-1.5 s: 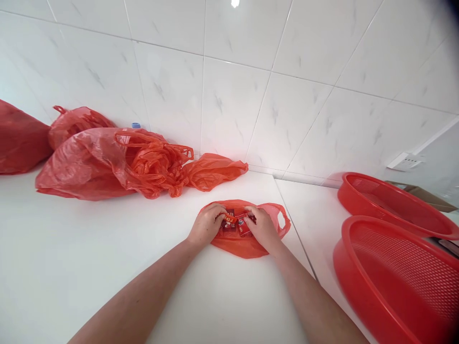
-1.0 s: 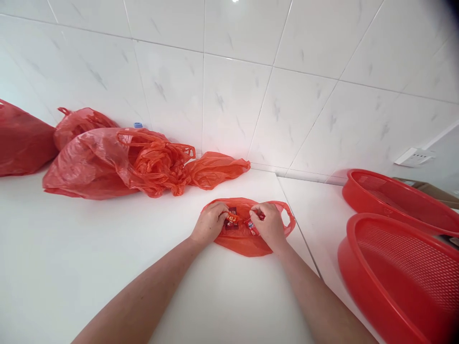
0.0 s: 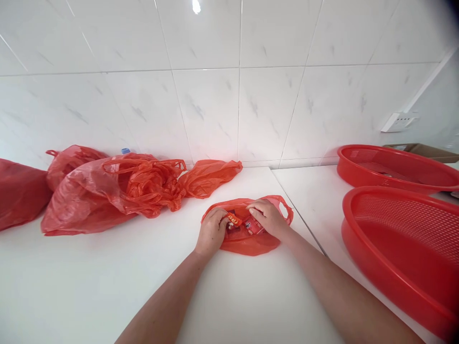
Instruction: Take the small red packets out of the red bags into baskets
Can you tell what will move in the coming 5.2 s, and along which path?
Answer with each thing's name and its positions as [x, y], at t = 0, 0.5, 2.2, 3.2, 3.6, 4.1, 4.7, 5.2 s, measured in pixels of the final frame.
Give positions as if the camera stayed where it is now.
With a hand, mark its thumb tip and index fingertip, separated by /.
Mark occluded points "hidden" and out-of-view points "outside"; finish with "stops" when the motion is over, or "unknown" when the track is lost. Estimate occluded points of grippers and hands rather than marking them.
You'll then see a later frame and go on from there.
flat red packet with logo: [253, 226] [251, 224] [238, 217] [235, 218] [235, 220] [235, 219] [239, 214] [238, 212]
small orange-red packet with yellow lettering: [234, 219] [239, 228] hidden hidden hidden hidden [243, 228] [243, 228]
left hand: [225, 218]/[231, 222] [230, 222]/[237, 226] [239, 224]/[235, 225] [235, 222]/[236, 221] [235, 221]/[237, 220] [231, 218]/[231, 214] [232, 219]/[231, 209] [229, 217]/[230, 219]
right hand: [250, 211]/[245, 212] [247, 222]/[251, 220] [242, 220]/[244, 223] [243, 223]/[240, 220] [235, 228]/[237, 225] [239, 225]/[245, 230] [249, 214]/[247, 218] [247, 213]/[249, 216]

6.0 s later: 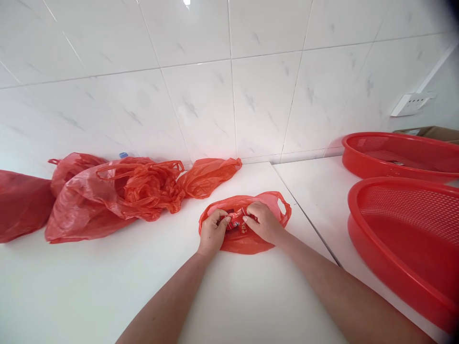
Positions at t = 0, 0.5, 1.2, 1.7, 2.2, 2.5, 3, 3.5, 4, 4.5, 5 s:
flat red packet with logo: [237, 217] [240, 215] [231, 214] [233, 216] [233, 214] [249, 200] [244, 214] [243, 214] stops
red packet with white dots: hidden hidden hidden hidden hidden [251, 221] [251, 221] [254, 216] [254, 211] [242, 215] [234, 215]
left hand: [228, 217]/[228, 221] [232, 219]/[232, 224] [224, 214]/[226, 219] [235, 223]/[236, 215] [236, 223]/[233, 218] [224, 217]/[227, 214] [215, 215]/[222, 210] [227, 220]/[233, 219] [229, 221]/[234, 219] [243, 230]/[239, 214] [237, 222]/[237, 223]
right hand: [246, 215]/[253, 222] [247, 210]/[248, 217] [243, 214]/[249, 221] [244, 217]/[251, 222] [242, 217]/[247, 224] [259, 200]/[263, 207] [252, 207]/[250, 198] [262, 212]/[253, 205] [260, 199]/[259, 196] [252, 202]/[253, 200] [237, 219]/[236, 214]

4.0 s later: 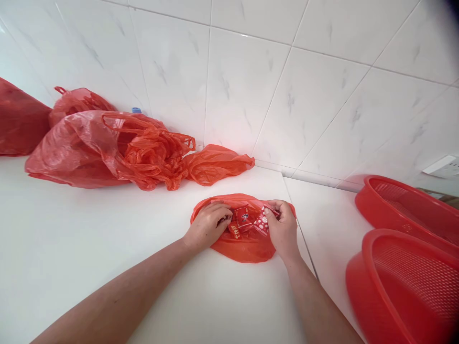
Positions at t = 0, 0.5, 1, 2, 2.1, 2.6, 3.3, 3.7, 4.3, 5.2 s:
red packet with white dots: [263, 221] [250, 222] [240, 217] [254, 221] [255, 221] [254, 218] stops
left hand: [228, 219]/[233, 219] [240, 235]/[241, 217] [236, 224]/[235, 225] [230, 240]/[235, 234] [232, 238]/[233, 235] [233, 225]/[230, 224] [229, 220]/[228, 225] [228, 219]/[234, 217] [229, 222]/[232, 227] [224, 219]/[229, 211]
right hand: [268, 209]/[268, 205] [260, 210]/[261, 208] [238, 222]/[237, 216] [260, 216]/[259, 204] [260, 214]/[257, 211] [242, 225]/[239, 234] [234, 234]/[242, 237] [240, 229]/[247, 236] [240, 228]/[235, 227] [245, 227]/[243, 229]

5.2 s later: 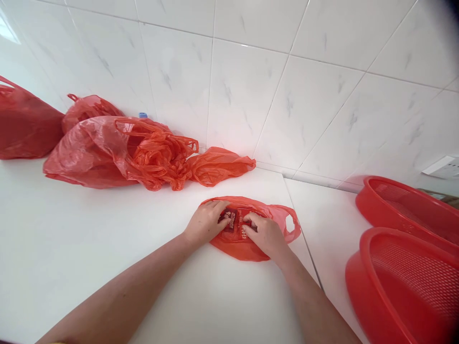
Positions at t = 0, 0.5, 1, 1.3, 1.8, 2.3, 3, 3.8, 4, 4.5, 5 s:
red plastic bag with small packets: [245, 237] [245, 236] [246, 236] [246, 236] [245, 236] [244, 236] [244, 235] [243, 245] [242, 256] [237, 265] [240, 250]
dark red packet with white pattern: [230, 220] [228, 220] [232, 215] [235, 220] [244, 216] [241, 219] [227, 229] [227, 229] [227, 229] [227, 229] hidden
left hand: [227, 217]/[231, 210] [212, 216]/[226, 201] [231, 216]/[233, 198] [232, 220]/[236, 203] [231, 229]/[236, 212] [223, 217]/[230, 203] [220, 209]/[228, 206] [187, 227]/[199, 233] [182, 246]/[195, 249] [189, 292]/[206, 272] [170, 249]/[177, 255]
right hand: [247, 225]/[245, 227] [246, 225]/[239, 222] [242, 223]/[240, 215] [238, 226]/[241, 232] [246, 222]/[261, 230] [242, 226]/[257, 233] [241, 225]/[255, 236] [269, 274]/[264, 279] [264, 302]/[262, 291] [302, 250]/[318, 227] [307, 200]/[306, 205]

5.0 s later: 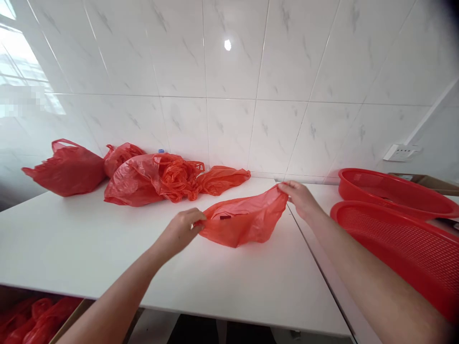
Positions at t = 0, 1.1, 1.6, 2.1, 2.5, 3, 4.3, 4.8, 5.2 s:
red plastic bag with small packets: [242, 221] [244, 187] [251, 205] [247, 203] [243, 212] [244, 213] [244, 218] [247, 218] [249, 203]
left hand: [199, 224]/[204, 228] [207, 167]/[208, 158] [229, 220]/[225, 192] [233, 185]/[235, 185] [231, 192]/[233, 196] [242, 192]/[242, 196] [243, 195]/[243, 194] [243, 196]/[240, 197] [223, 189]/[223, 193]
right hand: [279, 184]/[281, 189] [288, 143]/[290, 148] [280, 189]/[277, 183] [264, 178]/[265, 179] [260, 185]/[249, 190] [243, 191]/[242, 194] [246, 201]/[246, 198] [252, 195]/[248, 192] [266, 194]/[264, 192]

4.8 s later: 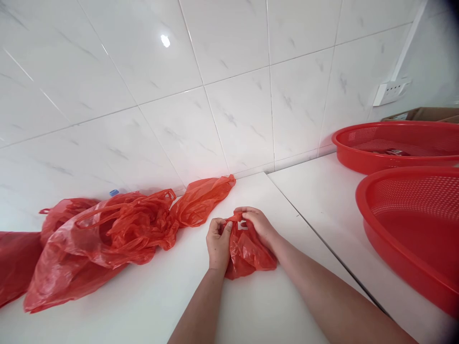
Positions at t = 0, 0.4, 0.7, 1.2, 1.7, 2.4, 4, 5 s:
red plastic bag with small packets: [246, 252] [243, 224] [240, 221] [232, 247] [129, 314] outside stops
limp orange-red plastic bag: [202, 200] [202, 200] [202, 200] [202, 200] [202, 200] [202, 200] [231, 211] [219, 212]
left hand: [231, 223]/[228, 226] [204, 221]/[205, 225] [210, 220]/[197, 215] [221, 247]/[217, 249] [117, 319]/[116, 313] [209, 231]/[204, 216] [208, 227]/[202, 222] [217, 224]/[218, 225]
right hand: [243, 215]/[237, 211] [260, 204]/[257, 201] [256, 202]/[256, 196] [243, 219]/[241, 217] [243, 229]/[240, 226] [238, 220]/[236, 222] [258, 208]/[250, 217] [248, 216]/[251, 217]

